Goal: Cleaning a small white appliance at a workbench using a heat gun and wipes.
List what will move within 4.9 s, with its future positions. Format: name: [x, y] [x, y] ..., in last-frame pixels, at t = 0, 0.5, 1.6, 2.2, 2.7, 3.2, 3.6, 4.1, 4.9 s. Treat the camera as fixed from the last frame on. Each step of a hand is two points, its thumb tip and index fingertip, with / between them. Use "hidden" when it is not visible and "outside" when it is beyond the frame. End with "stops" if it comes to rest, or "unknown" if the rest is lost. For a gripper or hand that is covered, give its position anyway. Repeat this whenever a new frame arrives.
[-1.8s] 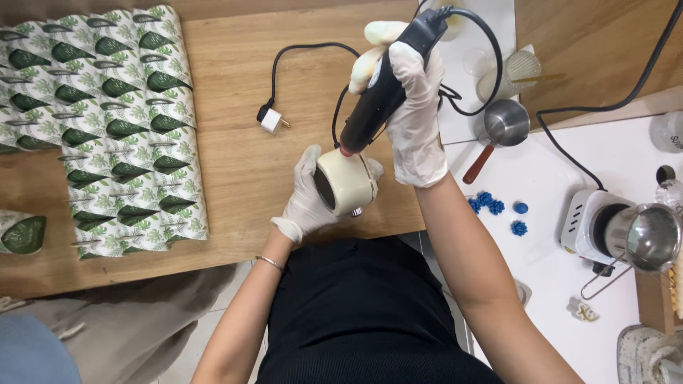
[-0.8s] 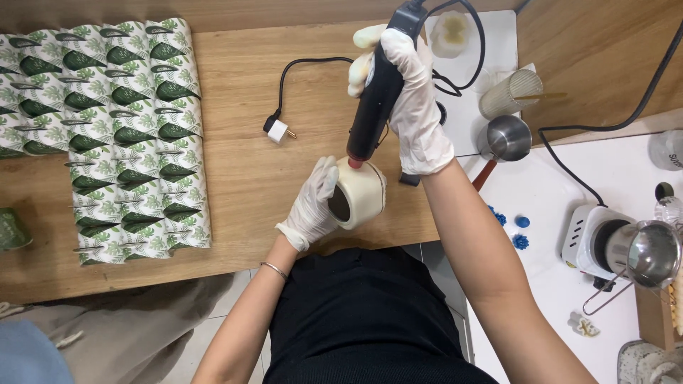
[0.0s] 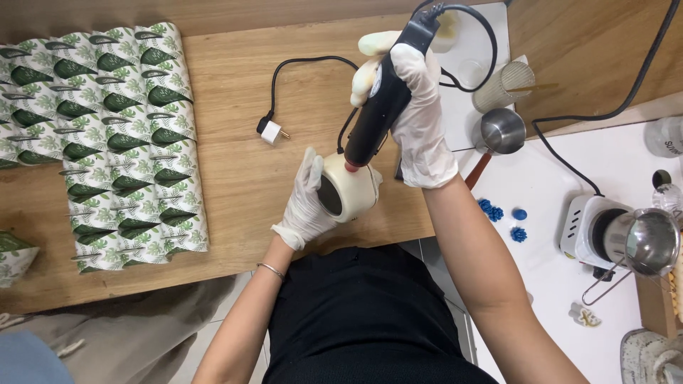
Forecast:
small cream electric warmer: [347, 188] [341, 178] [333, 181] [319, 187] [320, 187] [323, 193] [324, 187] [329, 200] [328, 187]
black heat gun with red nozzle: [386, 98] [393, 111] [398, 91] [436, 166] [432, 153] stops
crumpled white wipe: [378, 178] [378, 178] [378, 178] [378, 178] [358, 168] [308, 154] [324, 203] [303, 164] [318, 218]
left hand: [352, 212]/[318, 157] [361, 209]/[299, 145] [353, 215]/[289, 159] [339, 219]/[280, 165] [337, 216]/[282, 165] [339, 220]/[289, 167] [292, 165]/[331, 164] [347, 222]/[311, 166] [295, 164]/[334, 167]
right hand: [404, 49]/[370, 47] [409, 81]/[375, 67] [439, 39]/[400, 43] [428, 112]/[475, 120] [364, 186]/[354, 168] [327, 174]/[308, 159] [341, 214]/[331, 203] [316, 178]/[305, 176] [336, 228]/[324, 217]

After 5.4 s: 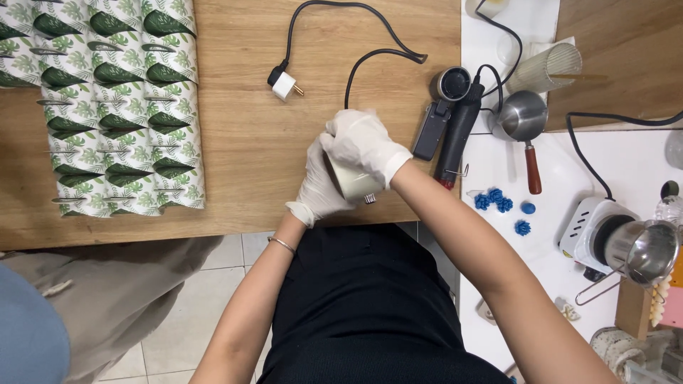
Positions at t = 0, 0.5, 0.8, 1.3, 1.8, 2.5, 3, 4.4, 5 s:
small cream electric warmer: [352, 174] [350, 150] [351, 152] [350, 152] [339, 154] [353, 171] [374, 165] [373, 176] [369, 172]
black heat gun with red nozzle: [458, 133] [458, 133] [458, 133] [458, 133] [458, 133] [458, 133] [454, 148] [508, 127] [485, 110]
crumpled white wipe: [332, 127] [351, 175] [362, 177] [345, 114] [382, 167] [413, 178] stops
left hand: [365, 197]/[335, 133] [365, 188]/[316, 128] [362, 185]/[322, 113] [360, 190]/[315, 106] [354, 194]/[305, 103] [347, 162]/[395, 152] [370, 193]/[359, 111] [370, 207]/[358, 125] [369, 206]/[333, 123]
right hand: [322, 137]/[333, 144] [354, 179]/[345, 161] [379, 176]/[359, 161] [352, 124]/[339, 113] [386, 173]/[377, 166] [677, 269]/[629, 249] [457, 120]/[482, 111] [603, 84]/[552, 77] [539, 62]/[511, 54]

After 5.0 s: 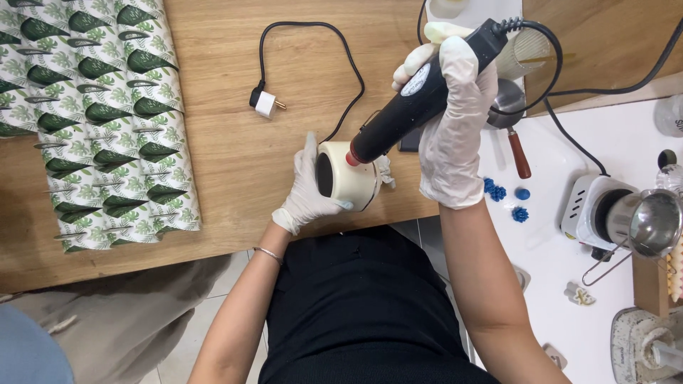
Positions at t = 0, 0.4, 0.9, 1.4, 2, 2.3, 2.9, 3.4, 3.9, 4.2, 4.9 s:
small cream electric warmer: [347, 176] [344, 175] [345, 170] [346, 167] [345, 174] [347, 169] [342, 157] [342, 157] [348, 156] [347, 161] [343, 154]
black heat gun with red nozzle: [425, 98] [431, 99] [422, 97] [427, 96] [410, 95] [417, 100] [442, 102] [435, 109] [411, 100] [384, 105] [404, 121]
left hand: [351, 208]/[305, 133] [348, 208]/[314, 138] [349, 198]/[306, 133] [350, 192]/[317, 118] [303, 145]/[320, 129] [311, 141]/[321, 128] [314, 135]/[322, 134] [277, 132]/[314, 139] [272, 134]/[317, 140] stops
right hand: [457, 46]/[434, 43] [466, 48]/[440, 48] [460, 53]/[431, 45] [475, 41]/[443, 50] [449, 35]/[427, 39] [446, 53]/[423, 45] [479, 60]/[457, 52] [466, 70]/[443, 62] [430, 62]/[419, 52] [395, 60]/[383, 56] [416, 78]/[410, 68]

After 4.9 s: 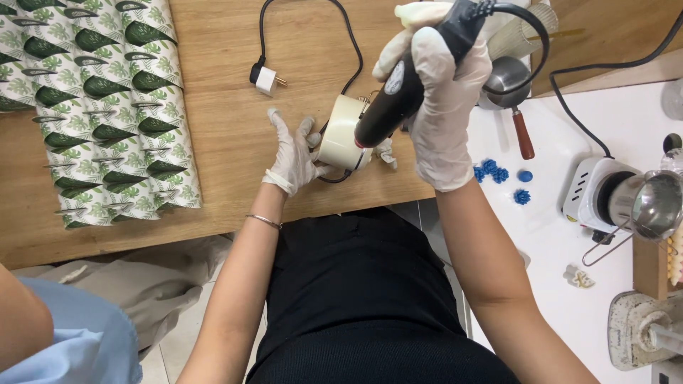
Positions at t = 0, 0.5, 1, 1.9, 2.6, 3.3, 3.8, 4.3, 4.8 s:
black heat gun with red nozzle: [408, 83] [458, 105] [447, 113] [438, 95] stops
crumpled white wipe: [386, 154] [386, 154] [386, 154] [376, 98] [313, 86] [358, 92] [331, 139] [432, 118] [537, 206]
left hand: [269, 112]/[315, 122] [297, 113]/[313, 122] [360, 167]/[294, 119] [358, 153]/[294, 110] [351, 134]/[311, 110] [362, 139]/[311, 103] [352, 131]/[298, 97] [363, 166]/[290, 100] [379, 165]/[375, 118]
right hand: [422, 38]/[416, 28] [508, 50]/[480, 44] [440, 40]/[475, 41] [384, 108]/[380, 93] [335, 105]/[329, 82] [369, 113]/[363, 96] [348, 163]/[332, 143] [451, 123]/[434, 118] [532, 214]/[520, 205]

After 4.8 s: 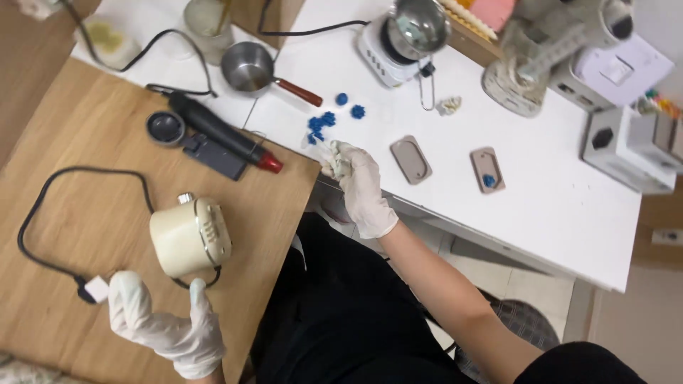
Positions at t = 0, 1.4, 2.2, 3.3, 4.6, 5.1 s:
left hand: [198, 276]/[128, 282] outside unknown

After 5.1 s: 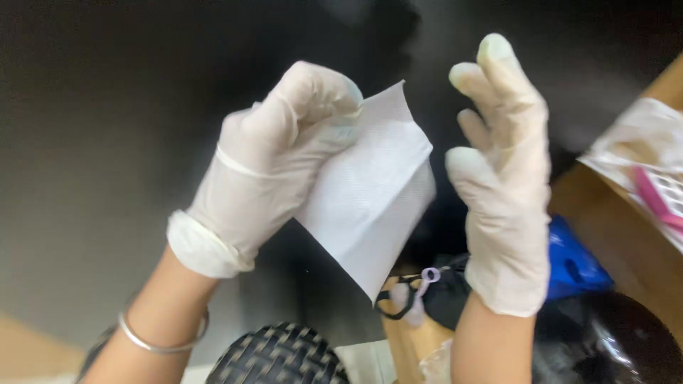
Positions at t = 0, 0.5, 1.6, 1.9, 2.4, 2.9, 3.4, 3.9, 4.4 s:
flat white tissue sheet: [371, 192] outside hidden hidden hidden hidden hidden hidden hidden
left hand: [350, 127]/[344, 101] outside unknown
right hand: [445, 136]/[484, 62] outside outside outside unknown

